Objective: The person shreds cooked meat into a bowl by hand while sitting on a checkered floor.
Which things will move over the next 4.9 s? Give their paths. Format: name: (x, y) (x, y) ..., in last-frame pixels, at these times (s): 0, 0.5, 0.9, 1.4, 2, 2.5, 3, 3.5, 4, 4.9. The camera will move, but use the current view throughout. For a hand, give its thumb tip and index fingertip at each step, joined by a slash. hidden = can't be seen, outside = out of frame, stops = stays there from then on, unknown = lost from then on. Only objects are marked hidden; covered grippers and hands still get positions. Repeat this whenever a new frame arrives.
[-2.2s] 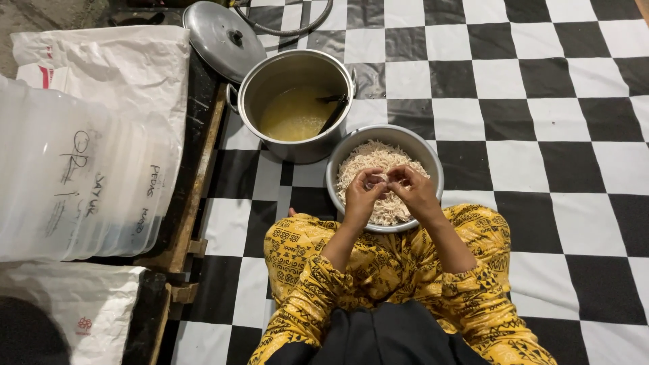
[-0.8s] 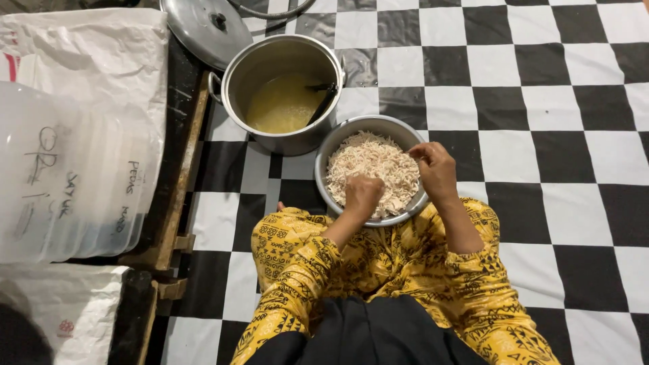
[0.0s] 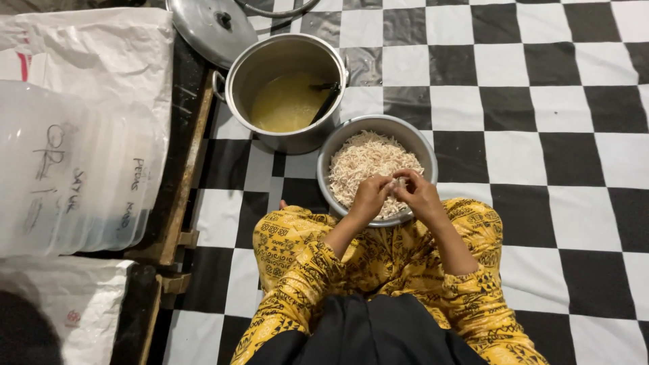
small piece of cooked chicken: (393, 185) (389, 183) (400, 177) (382, 178) stops
left hand: (389, 186)/(395, 181) (388, 188)/(385, 182) (376, 178)/(374, 177) (380, 184)/(378, 180) (380, 186)/(376, 169) (382, 182)/(377, 167) (379, 182)/(380, 173) (379, 181)/(377, 170) (378, 182)/(373, 161) (377, 185)/(367, 157)

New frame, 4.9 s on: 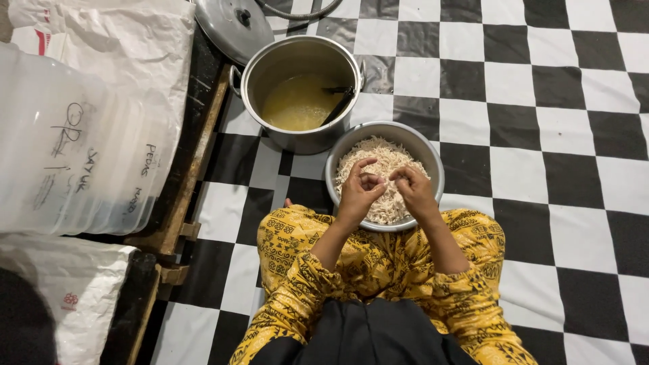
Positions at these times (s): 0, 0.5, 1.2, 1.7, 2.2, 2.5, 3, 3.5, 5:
small piece of cooked chicken: (388, 181) (390, 182) (392, 183) (392, 173) (414, 152) hidden hidden hidden hidden
pile of shredded chicken: (382, 179) (382, 179) (382, 179) (382, 179) (382, 179) (383, 186) (389, 197) stops
left hand: (384, 189)/(376, 160) (384, 185)/(372, 158) (389, 186)/(375, 157) (387, 177)/(379, 143) (378, 165)/(379, 141) (388, 201)/(389, 196) (378, 190)/(379, 188) (376, 186)/(377, 183) (391, 180)/(390, 179)
right hand: (397, 185)/(391, 181) (397, 186)/(391, 181) (396, 181)/(398, 171) (392, 179)/(393, 168) (412, 158)/(409, 151) (406, 190)/(400, 185) (406, 178)/(402, 173) (408, 177)/(415, 173) (395, 183)/(394, 173)

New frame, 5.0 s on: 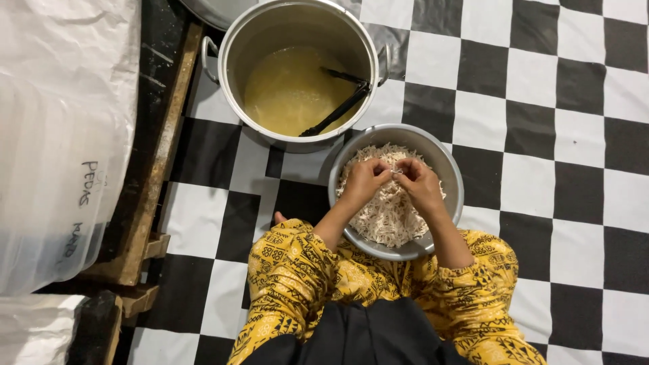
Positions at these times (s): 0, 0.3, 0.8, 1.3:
left hand: (390, 174)/(389, 172) (387, 170)/(386, 166) (386, 172)/(384, 173) (380, 170)/(385, 159)
right hand: (395, 180)/(395, 167) (426, 166)/(424, 159) (428, 172)/(425, 163) (412, 170)/(414, 168)

